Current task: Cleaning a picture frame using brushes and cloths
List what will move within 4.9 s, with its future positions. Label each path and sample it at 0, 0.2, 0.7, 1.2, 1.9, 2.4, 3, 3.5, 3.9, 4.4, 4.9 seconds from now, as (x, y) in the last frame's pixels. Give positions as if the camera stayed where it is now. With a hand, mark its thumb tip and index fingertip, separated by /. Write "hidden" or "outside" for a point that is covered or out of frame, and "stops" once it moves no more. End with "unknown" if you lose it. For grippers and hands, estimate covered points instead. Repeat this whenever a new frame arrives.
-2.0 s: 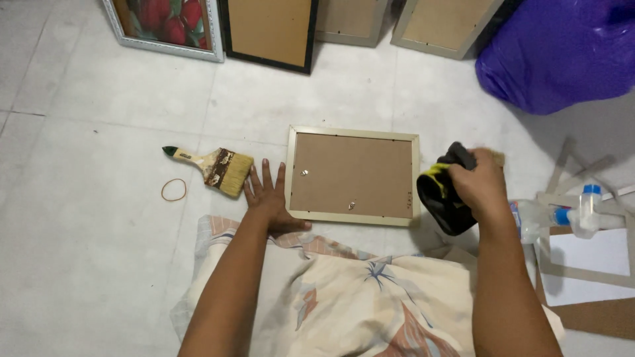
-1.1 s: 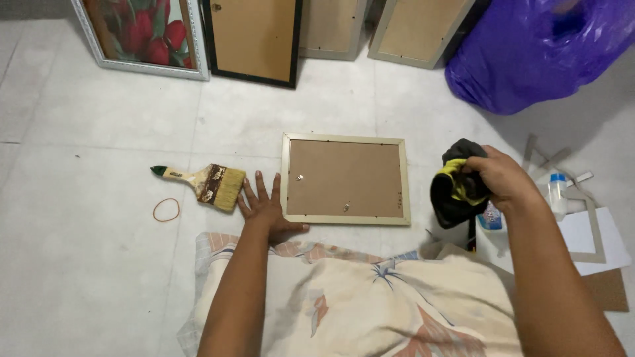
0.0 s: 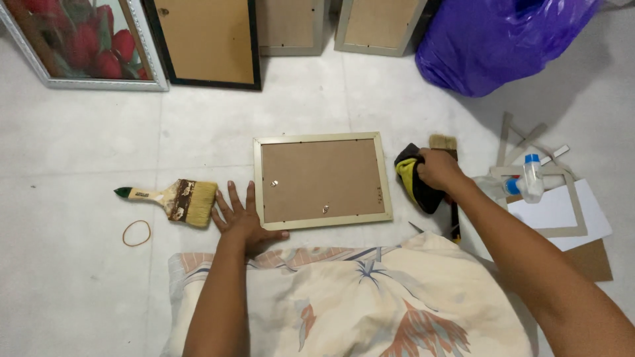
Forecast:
dark grey and yellow cloth: (420, 179) (418, 180) (411, 188) (319, 205) (307, 235) (276, 200) (275, 176) (354, 155) (355, 183) (397, 170) (399, 180)
right hand: (419, 167)/(424, 151) (416, 166)/(422, 157) (386, 193)/(412, 176) (322, 203)/(309, 185) (298, 233)/(294, 224) (276, 195)/(264, 192) (266, 167)/(264, 159) (347, 142)/(347, 136) (350, 180)/(348, 170) (389, 161)/(391, 152) (397, 175)/(393, 163)

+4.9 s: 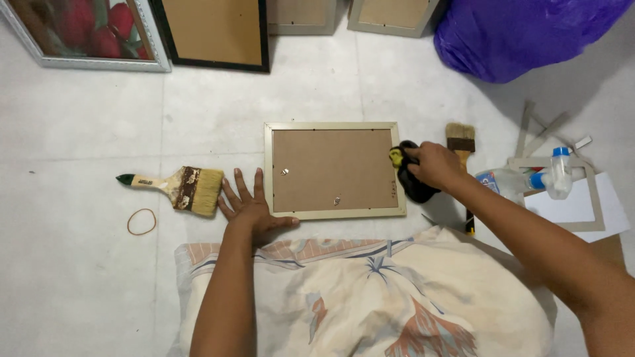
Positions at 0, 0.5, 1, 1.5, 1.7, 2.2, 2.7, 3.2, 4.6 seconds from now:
lime green picture frame with brown backing: (334, 170) (334, 170) (334, 170) (334, 170) (334, 170) (334, 170) (334, 170) (334, 170) (337, 152)
dark grey and yellow cloth: (413, 172) (423, 198) (398, 221) (353, 229) (296, 231) (432, 182) (456, 159) (435, 160) (435, 160)
left hand: (297, 222)/(257, 170) (295, 220)/(254, 170) (292, 222)/(254, 170) (292, 224)/(254, 170) (286, 223)/(254, 170) (295, 221)/(257, 168) (280, 179)/(250, 162) (275, 153)/(274, 156) (295, 219)/(256, 166)
right hand: (411, 166)/(406, 153) (418, 194)/(411, 183) (406, 221)/(407, 217) (341, 223)/(343, 212) (299, 228)/(297, 215) (427, 168)/(435, 153) (406, 165)/(432, 144) (408, 143)/(416, 125) (382, 174)/(402, 152)

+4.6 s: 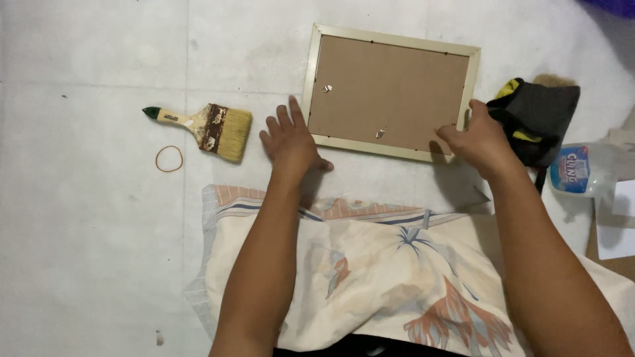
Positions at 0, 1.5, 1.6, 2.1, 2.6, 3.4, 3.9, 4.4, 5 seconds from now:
lime green picture frame with brown backing: (389, 93) (424, 36) (432, 32) (422, 68) (385, 77) (383, 74) (368, 47) (365, 73) (395, 94)
dark grey and yellow cloth: (533, 119) (533, 119) (533, 119) (533, 119) (533, 119) (548, 118) (519, 124) (510, 52) (394, 100)
left hand: (327, 166)/(290, 100) (325, 70)/(310, 67) (323, 64)/(316, 55) (313, 65)/(289, 30) (261, 52)/outside (302, 105)/(297, 105) (302, 107)/(309, 75) (323, 131)/(333, 90) (350, 147)/(358, 126)
right hand: (440, 129)/(473, 103) (531, 62)/(569, 43) (545, 59)/(585, 30) (620, 70)/(597, 61) (534, 92)/(518, 51) (552, 105)/(591, 90) (521, 127)/(541, 124) (557, 96)/(554, 61) (373, 147)/(383, 87)

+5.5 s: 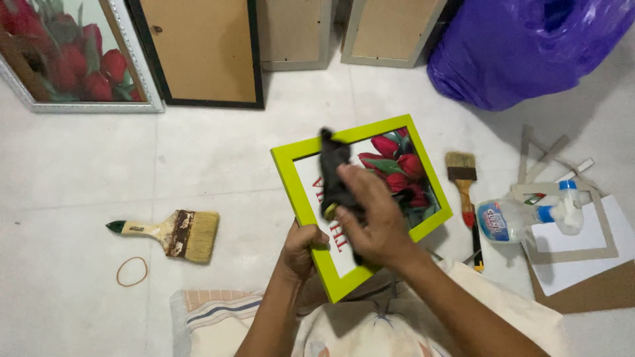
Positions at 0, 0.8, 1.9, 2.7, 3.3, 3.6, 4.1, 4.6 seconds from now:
lime green picture frame with brown backing: (362, 198) (367, 211) (371, 225) (316, 179) (331, 191) (339, 203) (348, 218) (361, 228)
dark grey and yellow cloth: (342, 188) (395, 163) (384, 168) (343, 213) (367, 212) (437, 170) (444, 153) (414, 157)
left hand: (325, 243)/(318, 221) (313, 250)/(326, 215) (316, 262)/(335, 229) (261, 202)/(280, 183) (270, 208)/(288, 189) (288, 223)/(302, 213) (296, 252)/(313, 225) (297, 261)/(319, 218)
right hand: (340, 210)/(340, 170) (396, 166)/(402, 140) (390, 168)/(388, 136) (323, 239)/(308, 210) (317, 233)/(309, 206) (388, 165)/(392, 144) (406, 150)/(411, 131) (379, 166)/(381, 139)

